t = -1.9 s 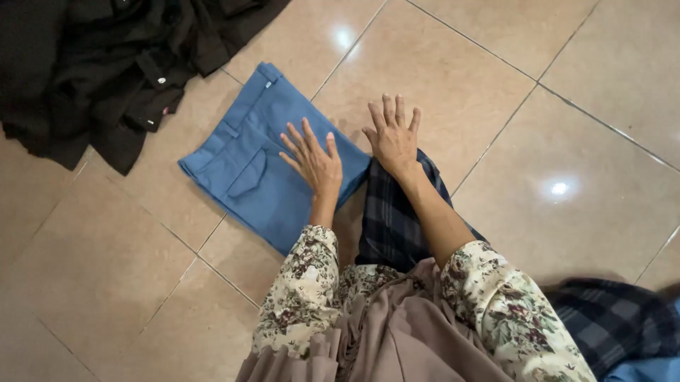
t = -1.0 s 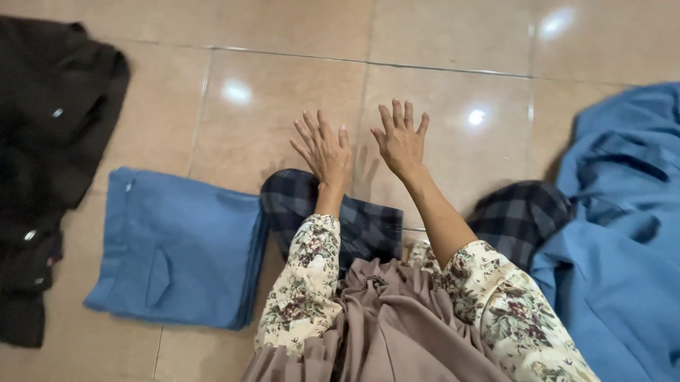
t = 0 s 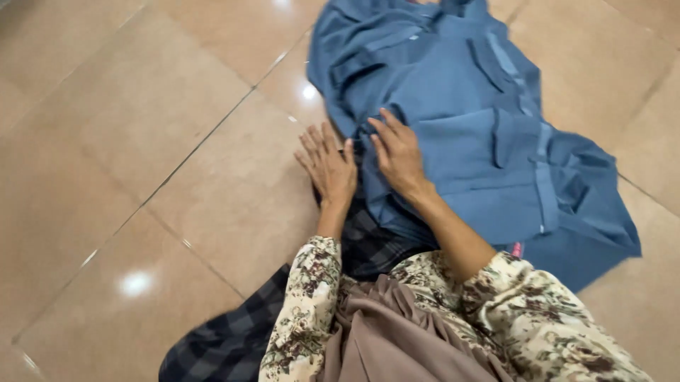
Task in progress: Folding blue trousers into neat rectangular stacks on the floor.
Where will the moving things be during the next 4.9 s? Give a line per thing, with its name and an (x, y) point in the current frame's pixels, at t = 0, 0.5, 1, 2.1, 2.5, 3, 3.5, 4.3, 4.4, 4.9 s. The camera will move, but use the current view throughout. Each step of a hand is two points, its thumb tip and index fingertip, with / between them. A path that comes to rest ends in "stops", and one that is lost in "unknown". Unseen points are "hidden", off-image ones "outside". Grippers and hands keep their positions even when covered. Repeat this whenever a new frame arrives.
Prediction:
blue trousers: (467, 180) (467, 202) (485, 204) (480, 188) (485, 190) (475, 169) (479, 187) (451, 177) (438, 173) (395, 164)
left hand: (351, 143)/(324, 124) (478, 191)/(476, 154) (488, 230)/(503, 215) (423, 121)/(401, 108) (428, 121)/(422, 116) (350, 110)/(345, 108) (373, 122)/(371, 136) (233, 135)/(241, 139) (232, 144)/(241, 150) (234, 161)/(233, 163)
right hand: (374, 137)/(368, 120) (539, 204)/(558, 186) (556, 204)/(568, 186) (510, 308)/(505, 304) (512, 242)/(523, 263) (543, 59)/(515, 34) (455, 139)/(463, 134) (279, 172)/(262, 157) (277, 185)/(261, 171) (342, 215)/(324, 209)

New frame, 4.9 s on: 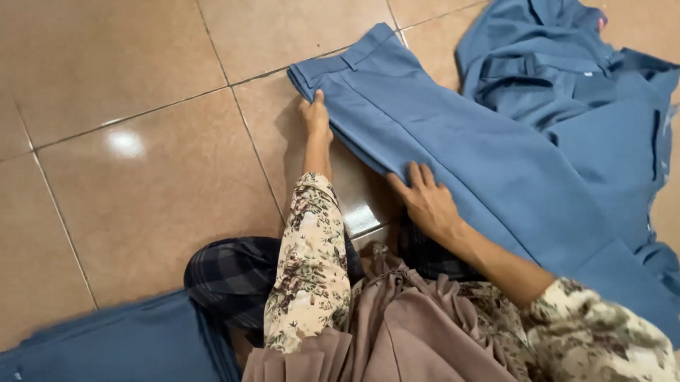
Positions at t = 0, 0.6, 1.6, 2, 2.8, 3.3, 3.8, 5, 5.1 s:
blue trousers: (489, 164) (376, 164) (302, 164) (274, 164) (233, 159) (241, 148) (256, 151) (270, 148) (277, 153)
left hand: (318, 89)/(312, 92) (164, 163)/(166, 174) (199, 179)/(205, 185) (126, 178)/(142, 175) (150, 215)/(141, 228) (232, 189)/(229, 176) (252, 194)/(248, 190) (257, 198)/(251, 179) (263, 196)/(258, 176)
right hand: (407, 189)/(393, 174) (300, 186)/(292, 179) (210, 199)/(191, 188) (304, 225)/(281, 200) (333, 186)/(323, 163) (405, 145)/(414, 137) (405, 140)/(413, 134) (403, 119)/(407, 106) (409, 112)/(413, 100)

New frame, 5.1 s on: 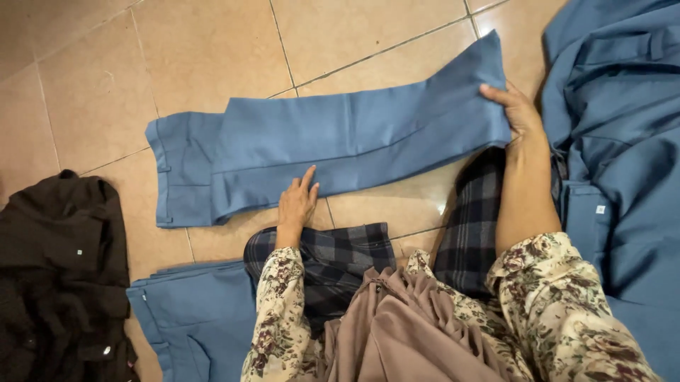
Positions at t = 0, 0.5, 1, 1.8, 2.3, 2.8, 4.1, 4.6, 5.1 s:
blue trousers: (329, 143) (367, 137) (340, 139) (317, 150) (306, 150) (305, 151) (319, 137) (356, 142) (334, 152)
left hand: (317, 185)/(313, 166) (409, 164)/(403, 137) (414, 156)/(412, 149) (297, 165)/(292, 163) (306, 169)/(293, 164) (305, 168)/(291, 161) (331, 189)/(328, 159) (430, 182)/(413, 172) (411, 203)/(417, 200)
right hand: (481, 92)/(488, 74) (528, 91)/(519, 76) (431, 118)/(430, 80) (356, 155)/(351, 130) (414, 112)/(428, 93) (413, 121)/(425, 101) (431, 111)/(428, 99) (430, 124)/(423, 99) (294, 199)/(291, 160)

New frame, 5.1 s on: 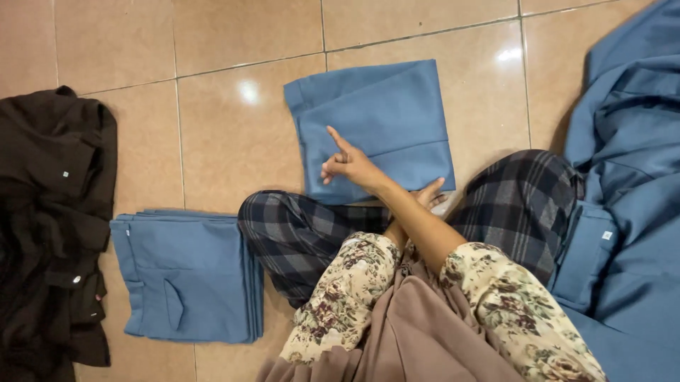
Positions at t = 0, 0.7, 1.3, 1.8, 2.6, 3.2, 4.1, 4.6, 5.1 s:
blue trousers: (372, 129) (371, 128) (379, 118) (371, 125) (377, 124) (383, 125) (328, 159) (372, 120) (383, 126)
left hand: (435, 196)/(439, 194) (323, 153)/(303, 147) (357, 155)/(325, 134) (363, 154)/(327, 136) (363, 155)/(328, 134) (341, 156)/(322, 156) (321, 128)/(303, 133) (326, 145)/(308, 137) (344, 153)/(330, 159)
right hand: (327, 168)/(330, 127) (404, 134)/(407, 112) (355, 148)/(354, 127) (394, 105)/(403, 80) (416, 133)/(427, 112) (399, 171)/(413, 128) (392, 189)/(385, 178) (421, 146)/(427, 137) (438, 145)/(445, 138)

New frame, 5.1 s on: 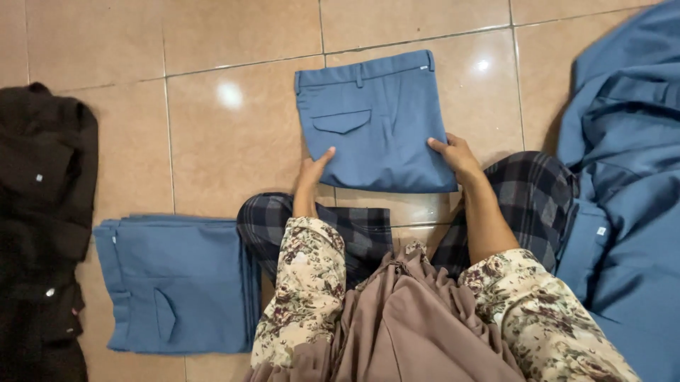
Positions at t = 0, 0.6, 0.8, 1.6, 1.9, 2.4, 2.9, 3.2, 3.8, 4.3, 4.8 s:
blue trousers: (374, 122) (377, 135) (358, 131) (154, 292) (160, 295) (154, 287) (150, 284) (150, 284) (150, 284) (150, 284) hidden
left hand: (336, 150)/(321, 155) (339, 155)/(331, 166) (318, 146)/(313, 154) (154, 339)/(164, 342) (188, 334)/(184, 340) (181, 331)/(168, 351) (156, 255)/(120, 265) (180, 211)/(147, 215) (264, 154)/(236, 144) (386, 126)/(369, 104) (579, 224)/(592, 198)
right hand: (431, 141)/(437, 134) (433, 143)/(440, 133) (409, 130)/(410, 120) (190, 240)/(177, 227) (207, 242)/(193, 230) (209, 241)/(192, 226) (198, 208)/(191, 185) (224, 177)/(218, 152) (310, 139)/(315, 115) (430, 125)/(447, 103) (619, 242)/(642, 234)

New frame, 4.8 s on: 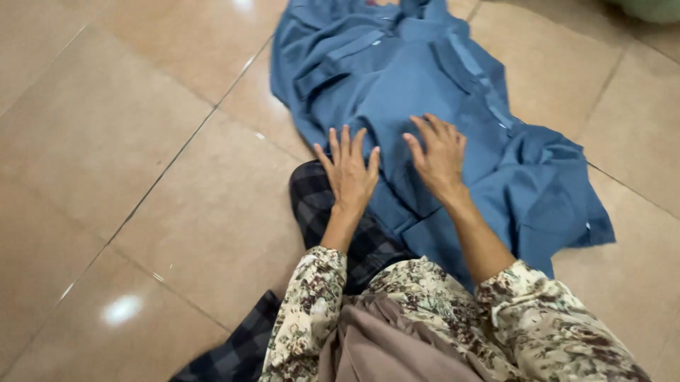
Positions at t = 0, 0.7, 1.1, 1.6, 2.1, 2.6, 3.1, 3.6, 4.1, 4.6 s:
blue trousers: (526, 207) (514, 201) (522, 203) (561, 177) (514, 178) (479, 168) (490, 171) (491, 167) (486, 180) (490, 163)
left hand: (376, 151)/(362, 131) (472, 196)/(480, 173) (471, 187)/(483, 166) (453, 122)/(437, 109) (431, 134)/(428, 136) (360, 144)/(365, 127) (435, 157)/(428, 134) (405, 194)/(403, 196) (386, 184)/(380, 153) (364, 90)/(366, 90)
right hand: (405, 137)/(411, 120) (567, 200)/(588, 207) (581, 187)/(621, 195) (446, 141)/(465, 104) (572, 118)/(582, 106) (526, 113)/(526, 120) (528, 93)/(529, 112) (511, 95)/(516, 116) (547, 120)/(540, 129) (576, 106)/(567, 101)

